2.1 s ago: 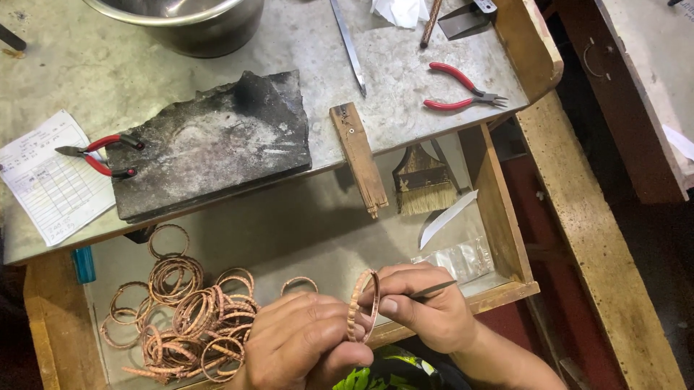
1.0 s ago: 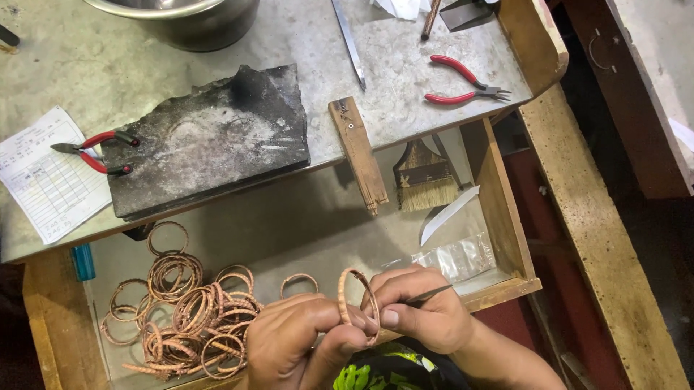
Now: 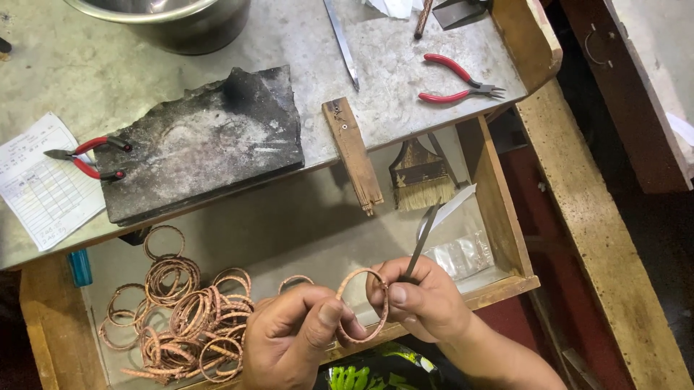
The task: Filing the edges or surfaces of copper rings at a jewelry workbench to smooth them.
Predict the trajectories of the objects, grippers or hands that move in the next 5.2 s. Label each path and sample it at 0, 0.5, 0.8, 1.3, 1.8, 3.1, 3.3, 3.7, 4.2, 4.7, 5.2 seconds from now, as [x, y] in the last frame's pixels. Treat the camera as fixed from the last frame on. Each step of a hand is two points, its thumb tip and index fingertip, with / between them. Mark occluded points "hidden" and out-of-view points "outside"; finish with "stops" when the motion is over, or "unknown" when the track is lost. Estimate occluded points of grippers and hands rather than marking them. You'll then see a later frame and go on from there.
patterned copper ring: [362, 305] [370, 293] [376, 291] [396, 294] [512, 237] [501, 242] [498, 242] [496, 240] [492, 238] [500, 237] [506, 241]
thin dark needle file: [420, 244] [419, 233] [432, 236] [465, 272] [553, 213] [523, 214] [522, 216] [517, 210] [513, 211] [521, 206] [524, 208]
small clear plastic bag: [460, 257] [460, 257] [460, 257] [460, 257] [458, 264] [388, 287] [317, 289] [13, 357] [61, 331] [81, 320] [81, 320]
left hand: [335, 302]/[352, 327] [351, 305]/[358, 305] [364, 327]/[363, 317] [392, 311]/[388, 302] [424, 278]/[411, 254] [365, 293]/[366, 279] [294, 309]/[296, 270] [17, 366]/outside [50, 345]/outside [302, 291]/[297, 267] [420, 208]/[412, 169]
right hand: [391, 291]/[376, 297] [397, 276]/[385, 282] [394, 274]/[378, 265] [439, 291]/[424, 263] [520, 230]/[514, 224] [518, 233]/[509, 226] [517, 233]/[507, 225] [510, 230]/[505, 221] [507, 230]/[500, 223] [515, 228]/[509, 219] [519, 229]/[511, 225]

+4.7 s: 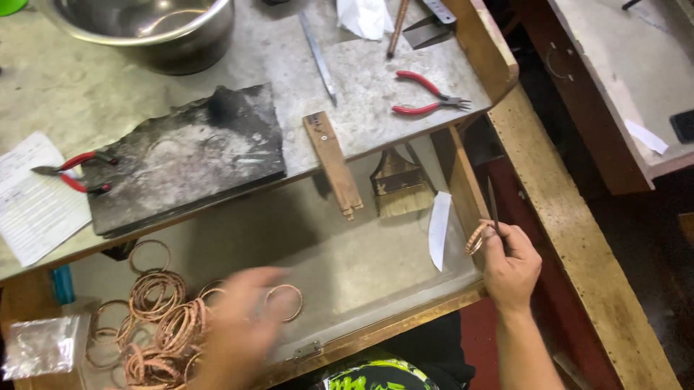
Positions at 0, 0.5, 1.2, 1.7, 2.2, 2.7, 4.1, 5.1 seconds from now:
patterned copper ring: [476, 238] [482, 241] [485, 244] [488, 244] [481, 242] [472, 240] [416, 266] [385, 262]
thin dark needle file: [493, 208] [496, 210] [497, 215] [506, 213] [496, 211] [487, 210] [452, 246] [461, 232]
wide flat paintbrush: [401, 185] [408, 179] [414, 167] stops
white paper strip: [439, 229] [439, 229] [441, 227] [439, 220] [427, 147] [407, 149] stops
left hand: [288, 297]/[284, 275] [402, 215]/[392, 177] [432, 229]/[419, 214] [434, 213]/[424, 216] [419, 145]/[416, 138] [400, 221]/[391, 192] [398, 285]/[393, 270] [364, 280]/[363, 267]
right hand: [490, 229]/[484, 221] [493, 230]/[486, 226] [496, 233]/[488, 229] [501, 233]/[492, 228] [494, 232]/[487, 227] [488, 233]/[482, 229] [434, 256]/[426, 241] [419, 260]/[402, 246]

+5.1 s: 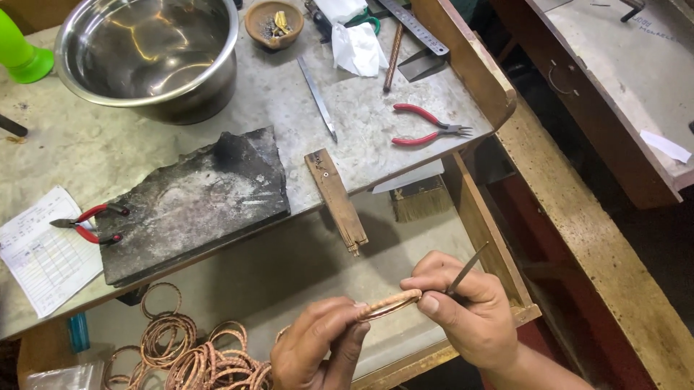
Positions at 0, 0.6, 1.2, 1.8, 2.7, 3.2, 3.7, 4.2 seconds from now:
patterned copper ring: [388, 304] [385, 281] [360, 242] [365, 245] [362, 238] stops
thin dark needle file: [466, 269] [404, 238] [357, 212] [405, 246] [392, 233] [363, 232] [381, 241] [359, 237]
left hand: [367, 325]/[365, 310] [376, 309]/[375, 301] [378, 261]/[360, 223] [373, 257]/[361, 225] [368, 246]/[355, 215] [364, 246]/[354, 217] [367, 247]/[351, 213] [368, 248]/[350, 212]
right hand: [424, 301]/[406, 285] [394, 254]/[375, 246] [356, 220]/[341, 212] [445, 248]/[433, 239] [425, 227]/[412, 225] [377, 231]/[371, 227] [409, 236]/[399, 228] [374, 232]/[371, 226]

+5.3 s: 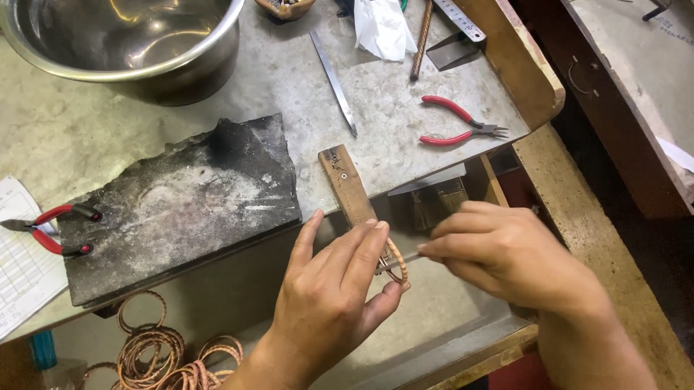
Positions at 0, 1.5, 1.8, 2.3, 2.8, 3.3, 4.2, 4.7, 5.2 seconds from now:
thin dark needle file: [406, 259] [409, 257] [406, 254] [418, 255] [392, 242] [409, 261] [411, 264] [412, 258] [413, 256]
left hand: [399, 273]/[384, 228] [409, 282]/[379, 232] [410, 283]/[381, 233] [407, 283]/[397, 241] [410, 277]/[393, 227] [399, 273]/[399, 239] stops
right hand: [432, 261]/[422, 250] [433, 252]/[422, 242] [429, 254]/[416, 240] [445, 255]/[427, 242] [409, 243]/[394, 242] [438, 259]/[422, 252] [427, 262]/[419, 259] [424, 259]/[416, 251] [423, 261]/[415, 251]

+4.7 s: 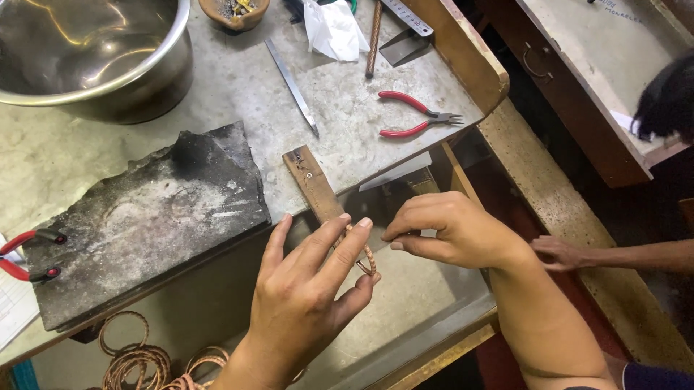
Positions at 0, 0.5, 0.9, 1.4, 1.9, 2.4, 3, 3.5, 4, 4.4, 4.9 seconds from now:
thin dark needle file: [382, 246] [383, 244] [383, 245] [378, 247] [391, 246] [379, 248] [372, 243] [378, 245] [358, 244] stops
left hand: [365, 263]/[367, 227] [366, 263]/[366, 226] [367, 262]/[367, 227] [367, 265]/[366, 228] [368, 263]/[367, 225] [371, 264]/[364, 224] [371, 261]/[360, 222] [371, 262]/[360, 221] [372, 260]/[354, 216] stops
right hand: [393, 246]/[384, 239] [392, 248]/[384, 239] [392, 246]/[384, 239] [392, 244]/[384, 239] [420, 245]/[406, 236] [412, 240]/[393, 237] [392, 236]/[374, 230] [404, 243]/[384, 237] [373, 237]/[362, 234] [385, 239]/[368, 234] [373, 242]/[364, 235]

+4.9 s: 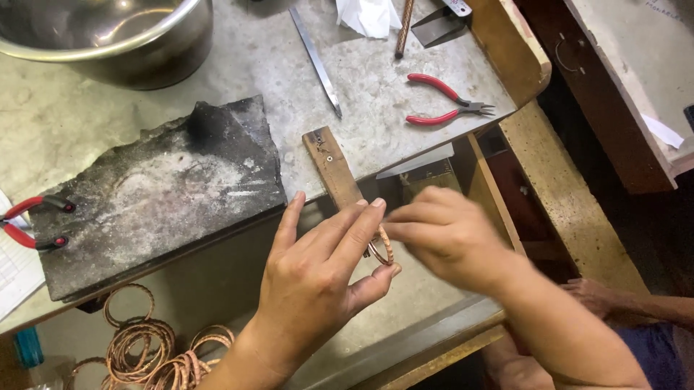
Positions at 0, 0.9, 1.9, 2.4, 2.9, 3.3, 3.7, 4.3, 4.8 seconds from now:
thin dark needle file: [380, 236] [379, 234] [384, 235] [386, 239] [401, 241] [407, 241] [394, 238] [389, 240] [397, 241]
left hand: [393, 258]/[379, 205] [398, 260]/[376, 209] [400, 260]/[388, 219] [398, 262]/[389, 216] [398, 263]/[383, 213] [384, 249]/[391, 226] [393, 259]/[394, 232] [401, 261]/[387, 226] [402, 263]/[383, 216]
right hand: [391, 234]/[382, 226] [404, 234]/[386, 224] [398, 230]/[385, 233] [406, 236]/[391, 232] [439, 240]/[418, 233] [443, 234]/[423, 233] [408, 236]/[397, 230] [407, 235]/[395, 230] [425, 241]/[407, 231]

